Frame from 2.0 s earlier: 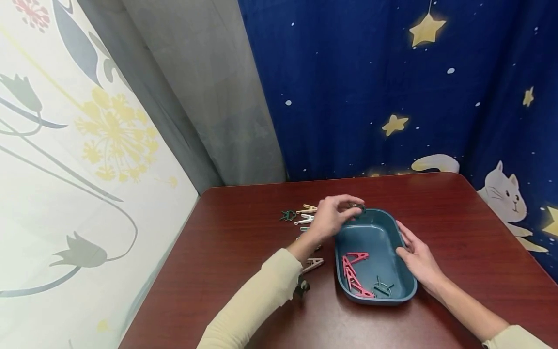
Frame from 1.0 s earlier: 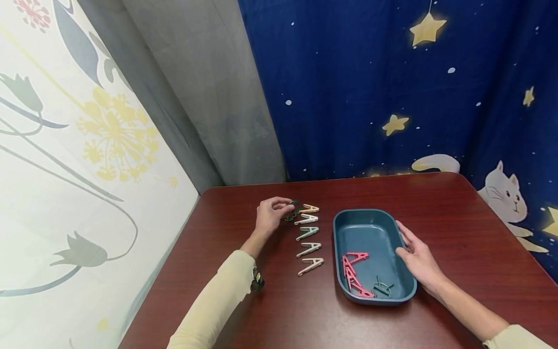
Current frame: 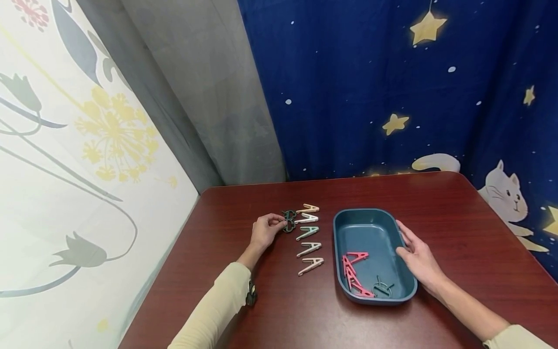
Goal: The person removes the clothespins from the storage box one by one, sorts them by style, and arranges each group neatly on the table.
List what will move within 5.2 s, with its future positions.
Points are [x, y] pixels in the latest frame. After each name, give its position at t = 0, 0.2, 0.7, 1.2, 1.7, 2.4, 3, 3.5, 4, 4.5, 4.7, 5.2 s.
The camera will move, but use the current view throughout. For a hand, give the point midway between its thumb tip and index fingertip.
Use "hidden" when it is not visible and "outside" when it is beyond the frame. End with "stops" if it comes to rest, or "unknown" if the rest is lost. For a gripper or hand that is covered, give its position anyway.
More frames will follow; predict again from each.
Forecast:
left hand: [280, 222] [280, 223] [281, 225] [281, 228] [281, 228] [301, 197] [375, 232] [386, 276] [385, 288] stops

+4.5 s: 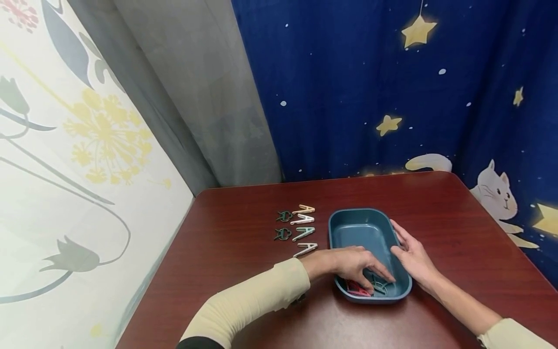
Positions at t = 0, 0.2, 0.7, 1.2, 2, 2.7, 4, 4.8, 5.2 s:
dark green ring clip: [379, 285] [379, 285] [379, 285] [377, 285] [384, 263] [338, 223] [282, 241] [282, 254] [281, 255]
left hand: [381, 289] [381, 290] [380, 290] [377, 292] [382, 263] [334, 223] [272, 236] [271, 251] [271, 251]

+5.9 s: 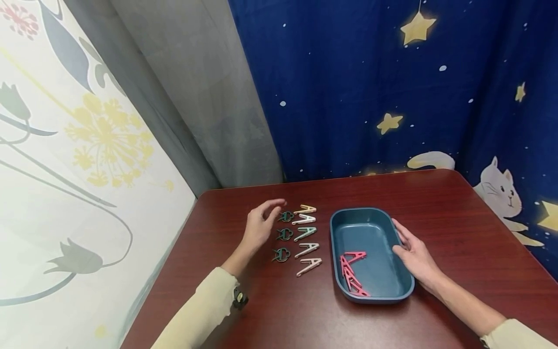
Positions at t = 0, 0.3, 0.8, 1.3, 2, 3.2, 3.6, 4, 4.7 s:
red clothespin: [356, 256] [356, 256] [356, 256] [356, 256] [369, 251] [374, 247] [374, 237] [372, 219] [305, 187]
left hand: [279, 206] [312, 195] [356, 221] [358, 237] [369, 250] [376, 244] [374, 235] [368, 219] [301, 190]

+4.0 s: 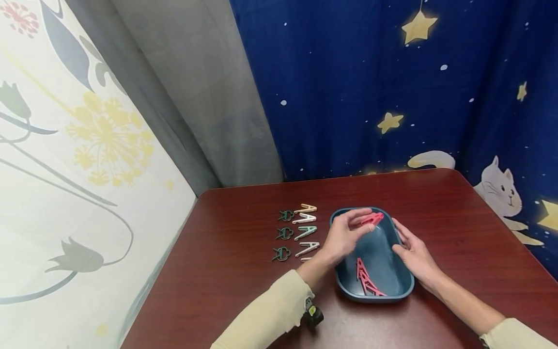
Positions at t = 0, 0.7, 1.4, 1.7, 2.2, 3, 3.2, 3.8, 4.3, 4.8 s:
red clothespin: [373, 219] [306, 187] [272, 198] [269, 209] [272, 214] [270, 212] stops
left hand: [369, 219] [301, 190] [266, 200] [263, 210] [265, 217] [261, 212] [261, 212] [268, 188] [314, 184] [350, 224]

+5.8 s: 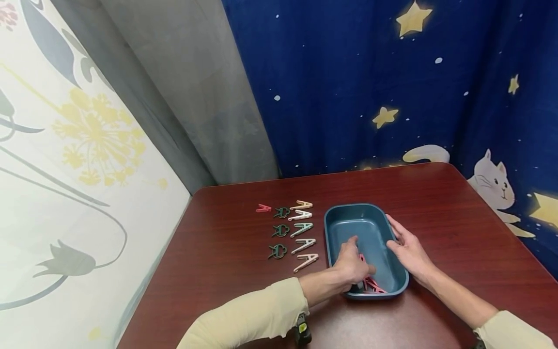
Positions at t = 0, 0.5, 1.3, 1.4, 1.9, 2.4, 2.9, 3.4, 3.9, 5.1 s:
red clothespin: [363, 260] [370, 253] [374, 250] [375, 250] [376, 248] [375, 245] [377, 247] [376, 239] [379, 233] [305, 193]
left hand: [364, 255] [374, 255] [372, 247] [371, 247] [373, 252] [373, 250] [374, 251] [371, 244] [367, 229] [296, 190]

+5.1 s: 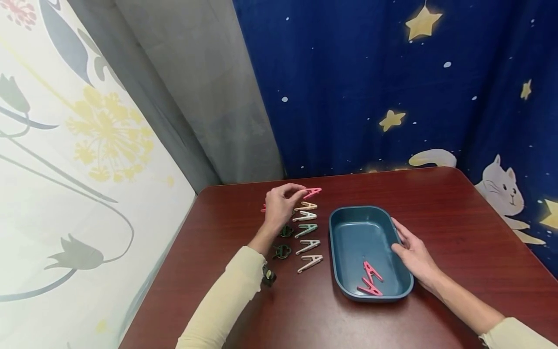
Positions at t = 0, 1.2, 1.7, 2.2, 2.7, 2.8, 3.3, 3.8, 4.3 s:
red clothespin: [311, 193] [270, 213] [267, 220] stops
left hand: [302, 190] [258, 211] [256, 216] [255, 217] [254, 217] [252, 216] [245, 187] [313, 181] [351, 212]

